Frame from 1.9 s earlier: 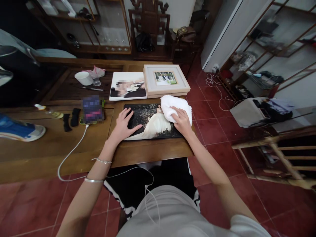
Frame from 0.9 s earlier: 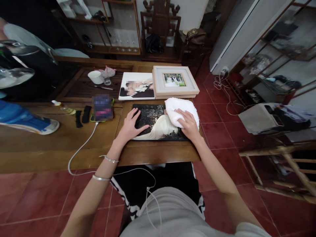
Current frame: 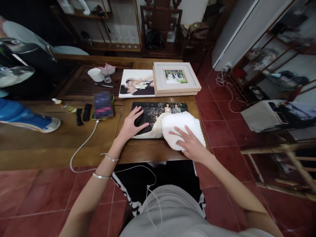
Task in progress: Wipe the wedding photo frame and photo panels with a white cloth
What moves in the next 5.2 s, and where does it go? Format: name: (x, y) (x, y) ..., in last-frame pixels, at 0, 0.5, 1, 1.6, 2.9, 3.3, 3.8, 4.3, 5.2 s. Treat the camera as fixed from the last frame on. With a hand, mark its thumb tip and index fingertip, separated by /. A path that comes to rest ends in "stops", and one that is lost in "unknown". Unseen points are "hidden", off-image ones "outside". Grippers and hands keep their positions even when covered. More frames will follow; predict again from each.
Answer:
white cloth: (183, 130) (182, 111) (182, 118) (178, 134) (183, 107) (175, 130) (184, 106) (181, 126) (182, 122)
left hand: (150, 123)/(146, 110) (149, 124)/(144, 109) (147, 122)/(144, 110) (147, 121)/(144, 110) (147, 121)/(144, 110) (147, 121)/(144, 110) (147, 121)/(144, 110) (147, 121)/(144, 110) (144, 118)/(144, 110)
right hand: (187, 146)/(176, 146) (179, 124)/(171, 119) (182, 132)/(174, 129) (182, 152)/(174, 152) (178, 115)/(173, 114) (173, 146)/(165, 144) (179, 115)/(173, 109) (180, 146)/(173, 145) (178, 136)/(172, 134)

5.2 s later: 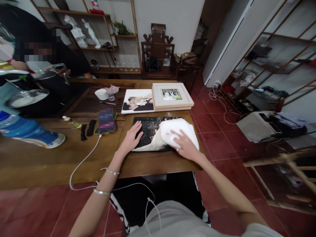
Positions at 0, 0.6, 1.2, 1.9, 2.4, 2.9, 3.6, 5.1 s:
white cloth: (179, 134) (180, 132) (175, 120) (165, 128) (159, 145) (158, 121) (182, 123) (145, 120)
left hand: (143, 132)/(144, 124) (143, 132)/(143, 124) (143, 133)/(144, 124) (141, 132)/(144, 124) (140, 132)/(144, 124) (141, 131)/(143, 124) (141, 131)/(144, 123) (144, 133)/(147, 130)
right hand: (176, 147)/(170, 146) (179, 146)/(175, 146) (172, 128)/(168, 127) (160, 141)/(154, 137) (154, 163)/(148, 159) (151, 130)/(147, 126) (173, 129)/(170, 127) (135, 121)/(137, 125)

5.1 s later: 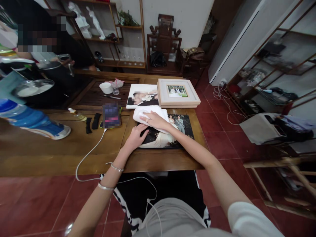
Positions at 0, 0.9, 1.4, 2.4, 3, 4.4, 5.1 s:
white cloth: (151, 117) (186, 120) (184, 131) (183, 125) (184, 149) (185, 120) (181, 123)
right hand: (141, 117)/(142, 121) (186, 132)/(175, 128) (188, 145)/(177, 145) (185, 138)/(174, 134) (190, 169)/(176, 167) (184, 131)/(174, 125) (182, 136)/(171, 131)

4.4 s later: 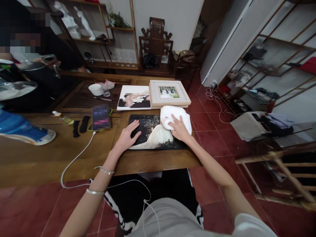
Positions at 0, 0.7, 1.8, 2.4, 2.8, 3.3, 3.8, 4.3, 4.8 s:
white cloth: (176, 120) (172, 123) (160, 129) (154, 118) (158, 139) (176, 124) (156, 144) (159, 119) (159, 118)
left hand: (141, 132)/(141, 124) (136, 128)/(140, 122) (136, 129)/(140, 122) (136, 129)/(140, 122) (136, 129)/(140, 122) (137, 128)/(140, 122) (135, 127)/(139, 121) (140, 131)/(141, 125) (139, 131)/(141, 125)
right hand: (175, 131)/(166, 125) (173, 136)/(162, 132) (159, 143)/(148, 140) (152, 129)/(144, 125) (158, 155)/(147, 154) (171, 134)/(164, 128) (161, 161)/(149, 164) (156, 127)/(148, 124) (158, 126)/(151, 123)

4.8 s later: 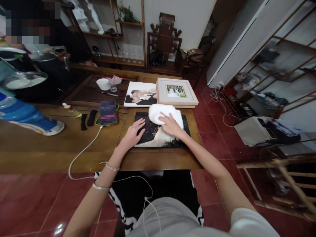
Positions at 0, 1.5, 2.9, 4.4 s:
white cloth: (165, 117) (184, 127) (181, 141) (162, 131)
right hand: (165, 125)/(157, 122) (184, 141)/(175, 136) (185, 158)/(175, 156) (158, 147)/(149, 143)

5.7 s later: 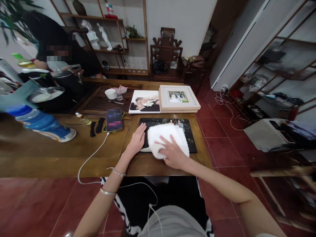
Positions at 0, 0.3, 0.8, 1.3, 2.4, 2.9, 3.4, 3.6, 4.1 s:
white cloth: (167, 140) (170, 125) (171, 135) (159, 133) (188, 122) (189, 143) (183, 123) (182, 138) (178, 122)
left hand: (144, 133)/(148, 126) (144, 132)/(148, 126) (144, 133)/(148, 126) (138, 129)/(143, 120) (149, 131)/(150, 127) (149, 130)/(150, 126) (149, 128)/(151, 124) stops
right hand: (167, 157)/(157, 155) (164, 137)/(157, 132) (169, 153)/(159, 150) (156, 147)/(147, 146) (188, 132)/(180, 129) (194, 160)/(185, 160) (183, 134)/(175, 130) (184, 153)/(174, 151) (177, 132)/(169, 128)

